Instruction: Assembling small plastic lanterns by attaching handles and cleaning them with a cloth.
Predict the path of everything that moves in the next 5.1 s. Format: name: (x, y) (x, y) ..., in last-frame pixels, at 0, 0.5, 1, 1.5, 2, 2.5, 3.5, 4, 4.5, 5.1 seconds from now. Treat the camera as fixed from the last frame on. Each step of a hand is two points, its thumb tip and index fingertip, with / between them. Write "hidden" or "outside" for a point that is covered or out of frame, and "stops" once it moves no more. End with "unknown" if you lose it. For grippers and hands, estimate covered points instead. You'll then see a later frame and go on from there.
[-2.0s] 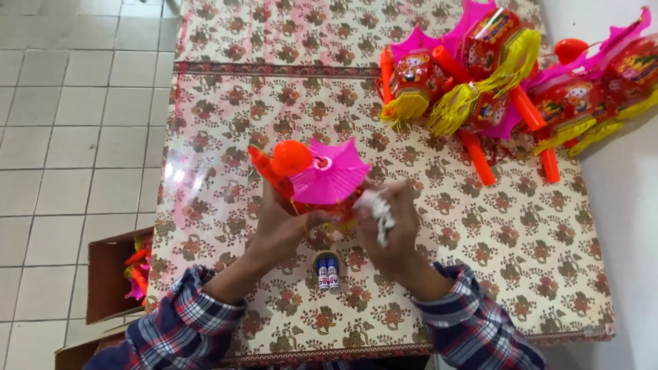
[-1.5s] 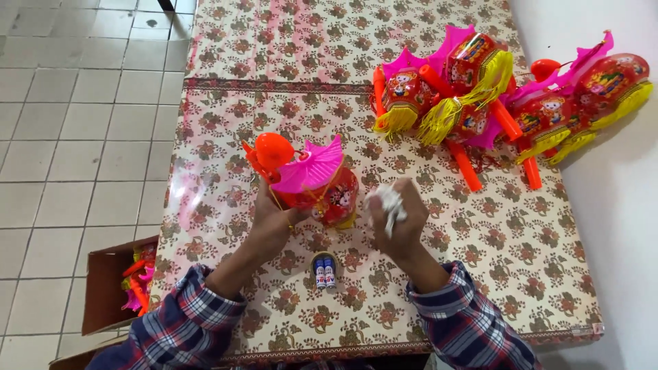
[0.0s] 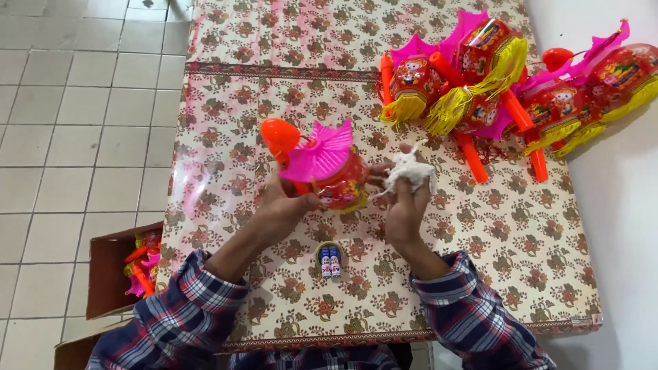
red lantern with pink roof and orange handle: (329, 172) (344, 189) (334, 177) (338, 168) (340, 176) (353, 186) (368, 215) (364, 212) (374, 230) (340, 180)
white cloth: (408, 171) (392, 183) (384, 185) (425, 175) (363, 178) (405, 176) (392, 180) (395, 183) (379, 190) (393, 163)
left hand: (332, 200)/(330, 164) (335, 225)/(330, 186) (327, 218)/(318, 173) (340, 207)/(319, 166) (352, 208)/(332, 168) (350, 214)/(332, 167) (348, 226)/(334, 213) (348, 231)/(333, 207) (348, 243)/(346, 215) (331, 197)/(319, 166)
right hand: (392, 170)/(398, 161) (382, 196)/(361, 199) (370, 188)/(369, 184) (444, 169)/(423, 155) (368, 186)/(363, 179) (392, 183)/(399, 173) (397, 182)/(389, 174) (387, 187)/(386, 179) (369, 198)/(371, 187) (400, 173)/(391, 151)

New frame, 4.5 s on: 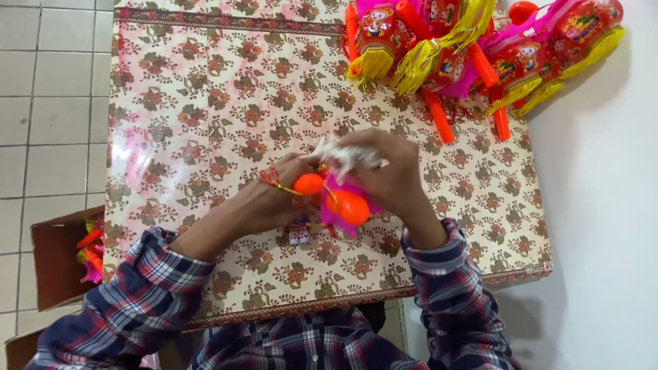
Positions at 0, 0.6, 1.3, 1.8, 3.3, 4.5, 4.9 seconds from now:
red lantern with pink roof and orange handle: (341, 195) (303, 145) (135, 170) outside (111, 241) hidden hidden
white cloth: (347, 157) (360, 128) (401, 119) stops
left hand: (315, 210)/(312, 182) (294, 163)/(280, 130) (105, 180)/(95, 193) outside (98, 262)/(77, 252) (417, 128)/(416, 78) (398, 141)/(391, 105)
right hand: (334, 162)/(335, 149) (366, 134)/(355, 111) (159, 198)/(168, 151) outside (131, 250)/(135, 225) (439, 106)/(463, 83) (417, 117)/(433, 104)

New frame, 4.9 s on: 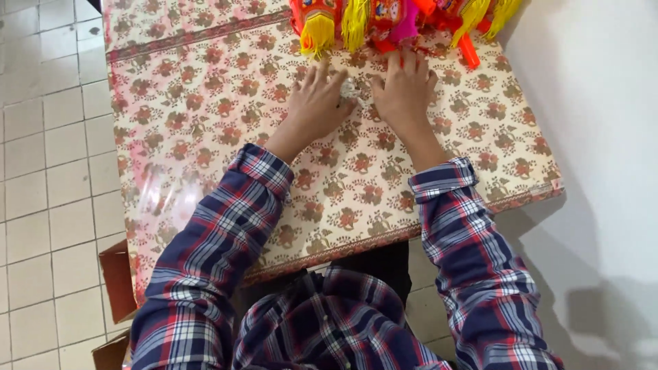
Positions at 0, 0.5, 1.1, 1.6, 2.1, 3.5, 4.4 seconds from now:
red lantern with pink roof and yellow tassel: hidden (360, 2) (376, 66) (324, 29) (278, 109) (175, 162) (158, 153)
red lantern with pink roof and yellow tassel: (387, 14) (392, 50) (395, 107) (396, 103) (392, 111) (401, 103) (401, 103)
red lantern with pink roof and yellow tassel: hidden hidden hidden (353, 62) (344, 93) (274, 106) (274, 106)
orange plastic lantern handle: hidden hidden hidden hidden hidden (304, 142) (276, 167)
left hand: (358, 101)/(346, 70) (345, 98)/(333, 52) (355, 97)/(346, 42) (332, 53)/outside (328, 48)/(321, 36) (188, 184)/(181, 137) (275, 177)/(268, 155)
right hand: (376, 75)/(389, 58) (362, 115)/(379, 99) (388, 157)/(381, 138) (415, 129)/(399, 109) (434, 124)/(425, 95) (310, 137)/(298, 136) (270, 172)/(273, 169)

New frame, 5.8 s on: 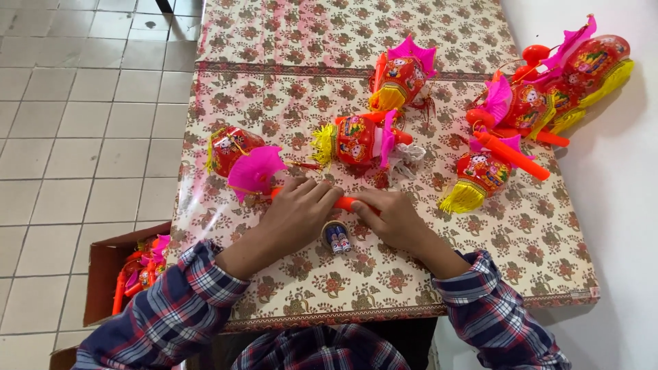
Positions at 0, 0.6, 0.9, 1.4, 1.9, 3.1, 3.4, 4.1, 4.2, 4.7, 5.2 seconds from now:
orange plastic lantern handle: (345, 202) (345, 203) (346, 202) (344, 206) (347, 206) (333, 205) (344, 213) (341, 230) (338, 231) (333, 238) (377, 213)
blue and white AA battery: (333, 239) (333, 239) (333, 239) (333, 239) (333, 239) (363, 207) hidden hidden hidden hidden hidden
blue and white AA battery: (342, 237) (342, 237) (342, 237) (342, 237) (342, 237) (363, 220) (369, 213) (346, 231) (343, 233) (326, 247) (372, 214)
left hand: (344, 208)/(339, 195) (338, 209)/(329, 197) (341, 208)/(339, 194) (333, 212)/(323, 209) (363, 214)/(361, 182) (346, 212)/(352, 191) (356, 226)/(362, 206) (358, 243)/(351, 234) (355, 241)/(349, 241) (329, 225)/(350, 239) (317, 217)/(330, 192)
right hand: (353, 202)/(343, 198) (347, 212)/(345, 196) (349, 209)/(344, 197) (351, 210)/(349, 199) (350, 217)/(358, 194) (365, 215)/(365, 200) (357, 216)/(356, 194) (356, 239)/(357, 229) (373, 245)/(353, 227) (330, 246)/(331, 221) (369, 216)/(370, 219)

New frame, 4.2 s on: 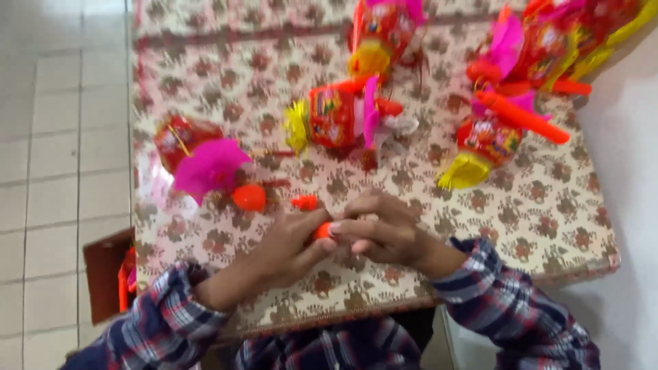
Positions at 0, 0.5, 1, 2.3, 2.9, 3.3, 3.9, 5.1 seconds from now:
orange plastic lantern handle: (320, 230) (311, 244) (362, 206) (334, 206) (335, 198) (332, 195) (327, 194) (346, 179)
blue and white AA battery: (322, 237) (304, 253) (356, 205) hidden hidden hidden hidden hidden
left hand: (338, 244)/(335, 238) (296, 242)/(329, 247) (298, 211)/(309, 182) (316, 207)/(319, 191) (324, 201)/(318, 190) (320, 197)/(318, 183) (322, 200)/(314, 183) (207, 208)/(213, 128)
right hand: (356, 254)/(333, 229) (312, 248)/(311, 219) (352, 212)/(355, 213) (342, 196)/(349, 217) (333, 220)/(333, 184) (338, 218)/(338, 184) (331, 203)/(334, 178) (353, 175)/(337, 190)

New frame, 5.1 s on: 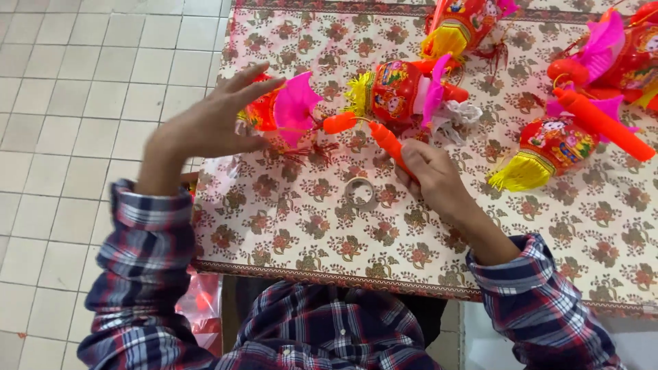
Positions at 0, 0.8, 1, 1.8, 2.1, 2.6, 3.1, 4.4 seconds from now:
red lantern with pink roof and yellow tassel: (276, 109) (363, 132) (360, 130) (289, 106) (284, 93) (275, 94) stops
orange plastic lantern handle: (396, 152) (427, 147) (425, 145) (420, 152) (405, 155) (387, 168) stops
left hand: (267, 150)/(286, 80) (336, 138)/(350, 106) (335, 134)/(348, 100) (293, 140)/(291, 74) (272, 120)/(278, 50) (378, 175)/(391, 152) (373, 159)/(366, 156) (379, 170)/(367, 156)
right hand: (404, 148)/(384, 162) (441, 145)/(411, 143) (436, 148)/(412, 139) (417, 148)/(404, 143) (400, 157)/(395, 148) (390, 165)/(394, 183) (379, 167)/(384, 159) (380, 168)/(381, 156)

